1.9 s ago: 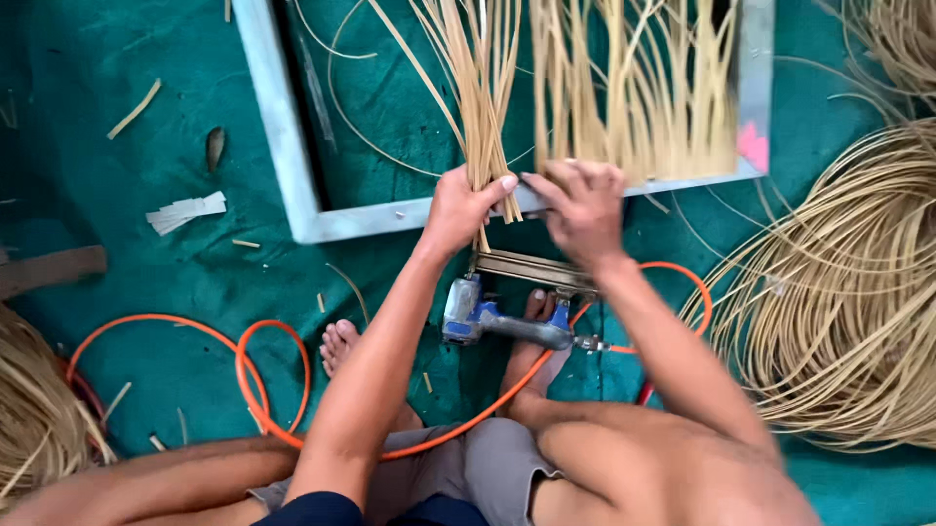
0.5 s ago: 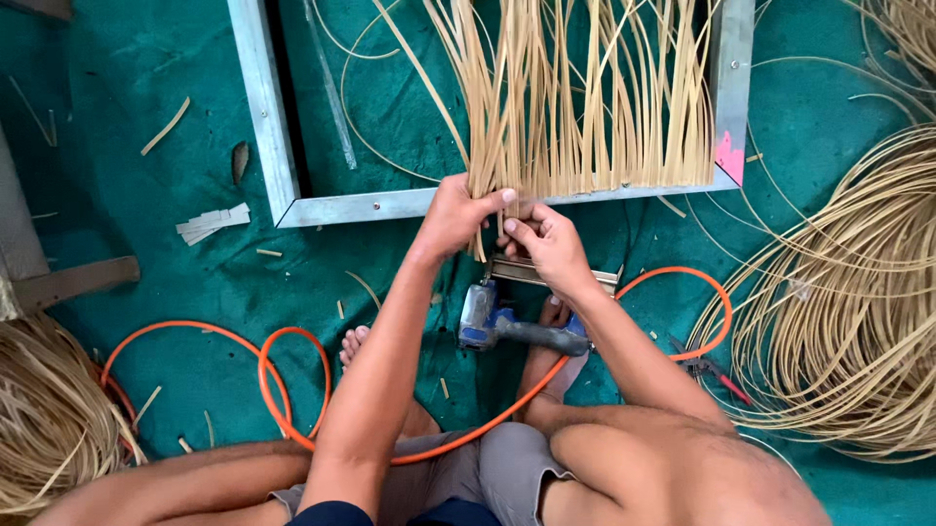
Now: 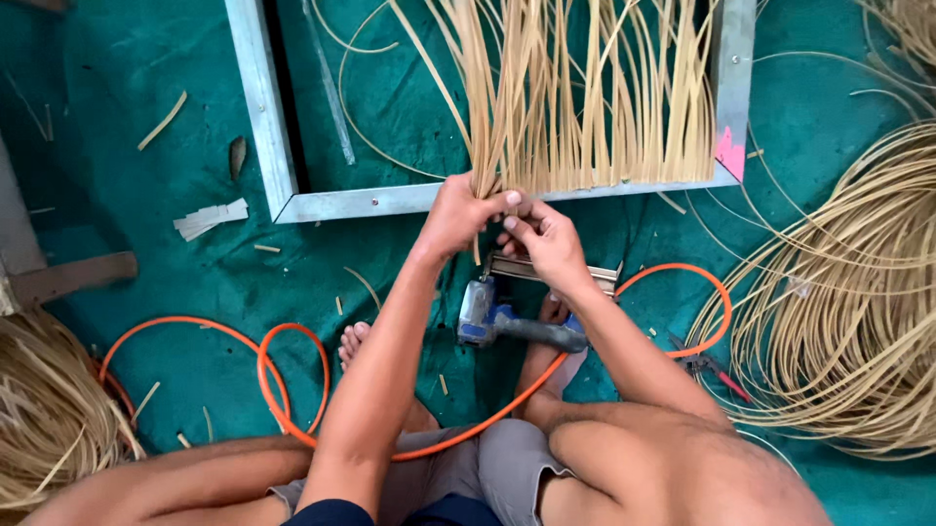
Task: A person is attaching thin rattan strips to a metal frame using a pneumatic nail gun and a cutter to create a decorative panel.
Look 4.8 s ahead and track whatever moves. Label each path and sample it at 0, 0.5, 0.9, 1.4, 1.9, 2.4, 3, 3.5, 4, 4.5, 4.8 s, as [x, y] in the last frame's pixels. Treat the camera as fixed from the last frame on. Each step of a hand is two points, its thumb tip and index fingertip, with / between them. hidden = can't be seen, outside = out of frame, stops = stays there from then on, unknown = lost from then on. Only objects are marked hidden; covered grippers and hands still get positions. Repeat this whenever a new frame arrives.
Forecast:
blue and grey pneumatic nail gun: [519, 314] [519, 314] [514, 309] [575, 239] [552, 184] [547, 190] [539, 187] [529, 193] [515, 316] stops
small bunch of rattan strips: [490, 129] [482, 117] [491, 111] [497, 111] [500, 111] [501, 112] [501, 113] [499, 103] [484, 99] [456, 102] [466, 109]
left hand: [519, 197]/[506, 200] [505, 188]/[491, 174] [507, 167]/[492, 172] [506, 165]/[495, 166] [511, 167]/[498, 165] [513, 165]/[501, 164] [511, 166]/[498, 164] [508, 165]/[498, 160] [502, 157]/[494, 154] [476, 137]/[470, 150] [477, 153]/[491, 154]
right hand: [505, 220]/[505, 219] [501, 231]/[498, 229] [518, 350]/[527, 327] [584, 268]/[588, 240] [540, 219]/[584, 195] [552, 209]/[583, 192] [549, 207]/[581, 187] [540, 225]/[565, 193] [519, 347]/[503, 319] [531, 207]/[521, 171] [554, 192]/[544, 170]

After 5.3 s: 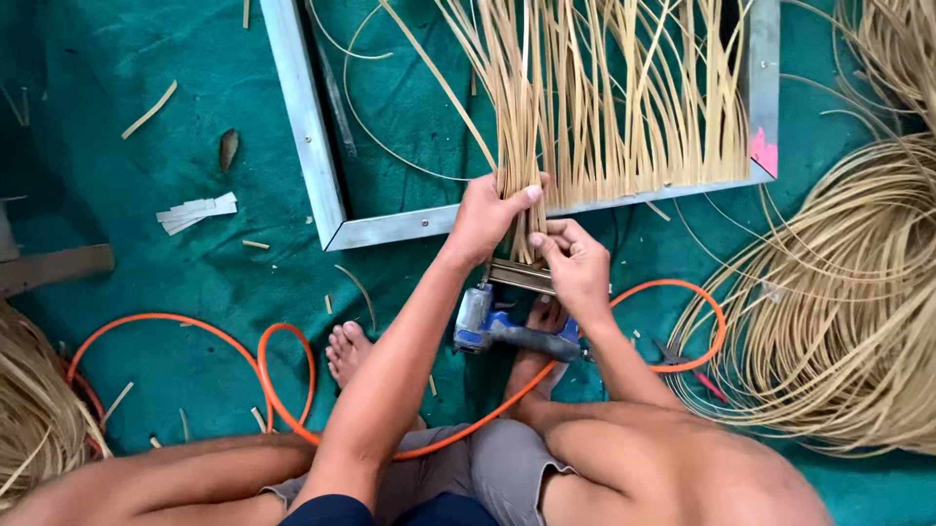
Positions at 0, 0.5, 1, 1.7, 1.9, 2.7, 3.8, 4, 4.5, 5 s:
blue and grey pneumatic nail gun: [513, 319] [513, 319] [513, 319] [513, 319] [513, 319] [513, 319] [513, 319] [513, 319] [538, 304] [606, 211]
small bunch of rattan strips: [516, 134] [514, 141] [522, 145] [513, 149] [509, 145] [501, 145] [520, 153] [513, 139] [529, 126] [530, 128]
left hand: [544, 191]/[541, 180] [530, 195]/[527, 192] [544, 206]/[543, 199] [549, 204]/[549, 193] [547, 199]/[541, 191] [538, 199]/[533, 192] [545, 213]/[529, 217] [543, 194]/[516, 196] [542, 183]/[531, 184] [544, 190]/[533, 182]
right hand: [536, 235]/[535, 227] [537, 226]/[538, 226] [548, 224]/[550, 226] [561, 218]/[558, 219] [555, 224]/[549, 223] [553, 226]/[545, 221] [536, 229]/[531, 227] [529, 250]/[532, 244] [537, 343]/[525, 290] [613, 232]/[635, 227]

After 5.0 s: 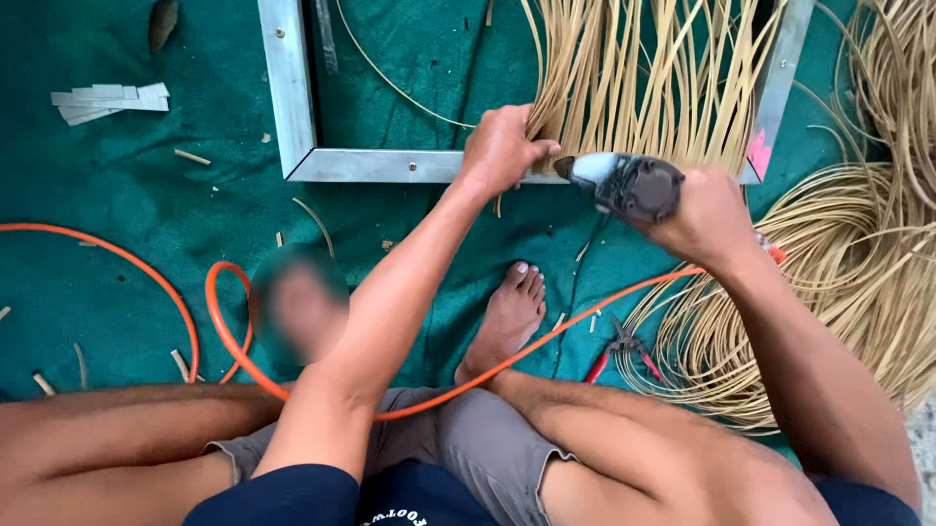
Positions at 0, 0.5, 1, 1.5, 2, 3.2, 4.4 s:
blue and grey pneumatic nail gun: [633, 186] [612, 183] [611, 174] [605, 175] [588, 183] [516, 281] [516, 281]
small bunch of rattan strips: [551, 76] [552, 81] [552, 79] [549, 86] [551, 82] [564, 91] [533, 89]
left hand: [552, 149]/[541, 139] [550, 148]/[539, 136] [553, 148]/[533, 139] [552, 144]/[531, 139] [549, 144]/[533, 143] [584, 147]/[576, 146] [553, 159]/[543, 159]
right hand: [626, 209]/[649, 207] [614, 201]/[630, 196] [594, 199]/[637, 189] [596, 191]/[633, 191] [594, 203]/[601, 174] [610, 195]/[606, 158] [535, 207]/[529, 193]

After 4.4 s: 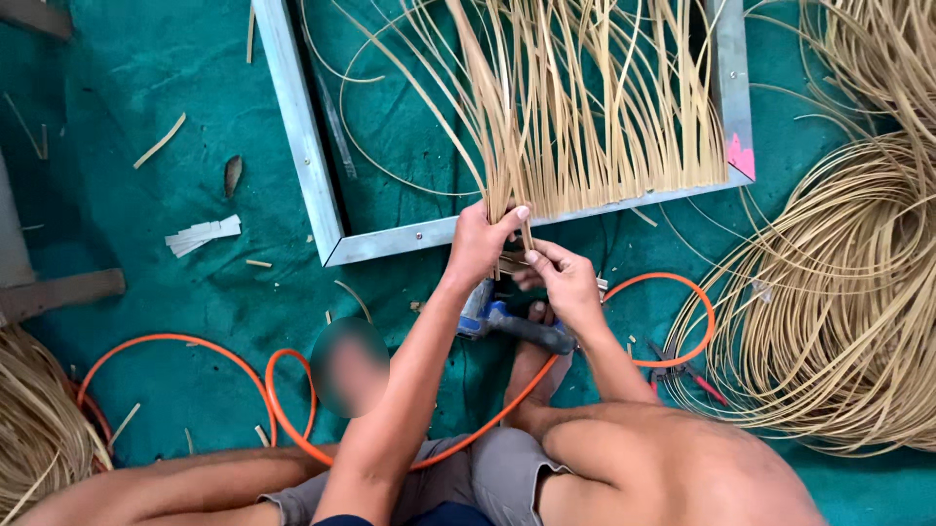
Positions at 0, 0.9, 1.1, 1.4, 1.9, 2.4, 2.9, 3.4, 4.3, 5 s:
blue and grey pneumatic nail gun: [513, 319] [513, 319] [513, 319] [508, 304] [551, 283] [554, 221] [551, 220] [548, 212] [528, 306] [515, 318]
small bunch of rattan strips: [502, 158] [511, 162] [511, 163] [494, 137] [499, 142] [498, 139] [499, 143] [499, 140] [455, 138] [497, 161]
left hand: [531, 209]/[525, 211] [536, 228]/[526, 224] [536, 229]/[527, 224] [516, 198]/[501, 194] [517, 202]/[507, 199] [516, 202]/[506, 199] [516, 202]/[506, 201] [513, 202]/[503, 200] [470, 174]/[484, 188] [524, 218]/[518, 212]
right hand: [528, 252]/[522, 241] [533, 242]/[530, 239] [533, 245]/[530, 250] [503, 333]/[514, 313] [571, 305]/[562, 274] [579, 238]/[589, 228] [564, 235]/[587, 222] [548, 238]/[589, 223] [514, 341]/[503, 310] [515, 248]/[518, 237]

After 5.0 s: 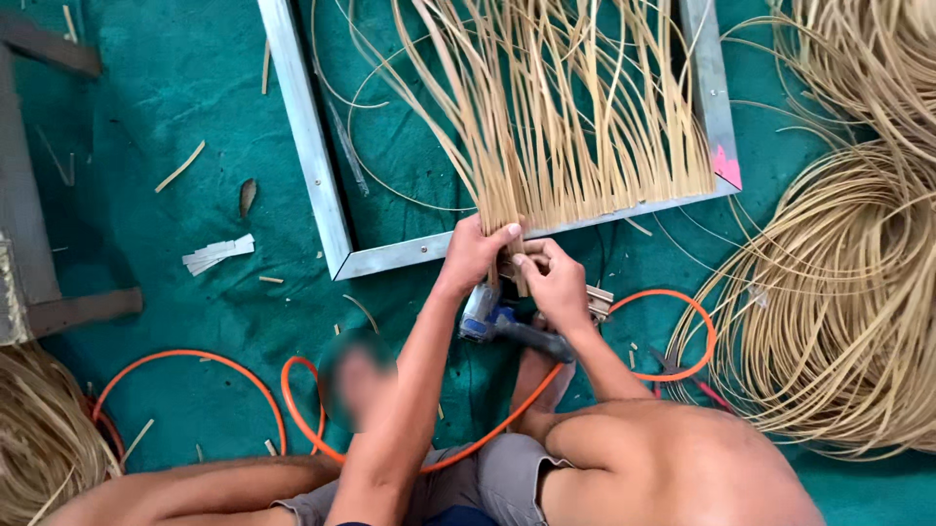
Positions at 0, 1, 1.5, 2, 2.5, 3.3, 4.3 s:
blue and grey pneumatic nail gun: [515, 321] [515, 321] [515, 321] [515, 321] [515, 321] [515, 321] [566, 278]
left hand: [521, 228]/[516, 223] [528, 234]/[530, 232] [529, 230]/[525, 232] [526, 232]/[515, 246] [526, 238]/[517, 240] [528, 249]/[519, 249] [510, 212]/[499, 211]
right hand: [514, 257]/[517, 247] [533, 250]/[536, 249] [536, 247]/[529, 253] [522, 250]/[512, 262] [519, 263]/[515, 260] [518, 259]/[518, 258] [583, 306]/[580, 278]

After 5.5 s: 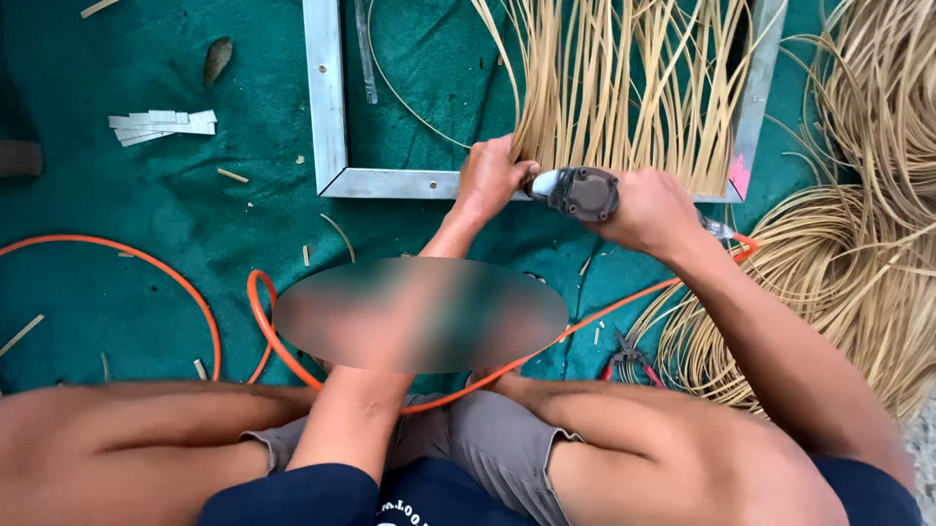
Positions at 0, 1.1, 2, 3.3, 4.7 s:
blue and grey pneumatic nail gun: [584, 193] [574, 181] [521, 286] [514, 296] [514, 296]
small bunch of rattan strips: [532, 102] [536, 100] [480, 98] [539, 125] [531, 135]
left hand: [532, 165]/[523, 158] [531, 164]/[522, 157] [495, 149]/[495, 163] [555, 171]/[566, 170] [567, 201]/[572, 198]
right hand: [578, 218]/[604, 209] [567, 205]/[602, 201] [501, 320]/[502, 285] [580, 269]/[595, 237] [542, 229]/[544, 212]

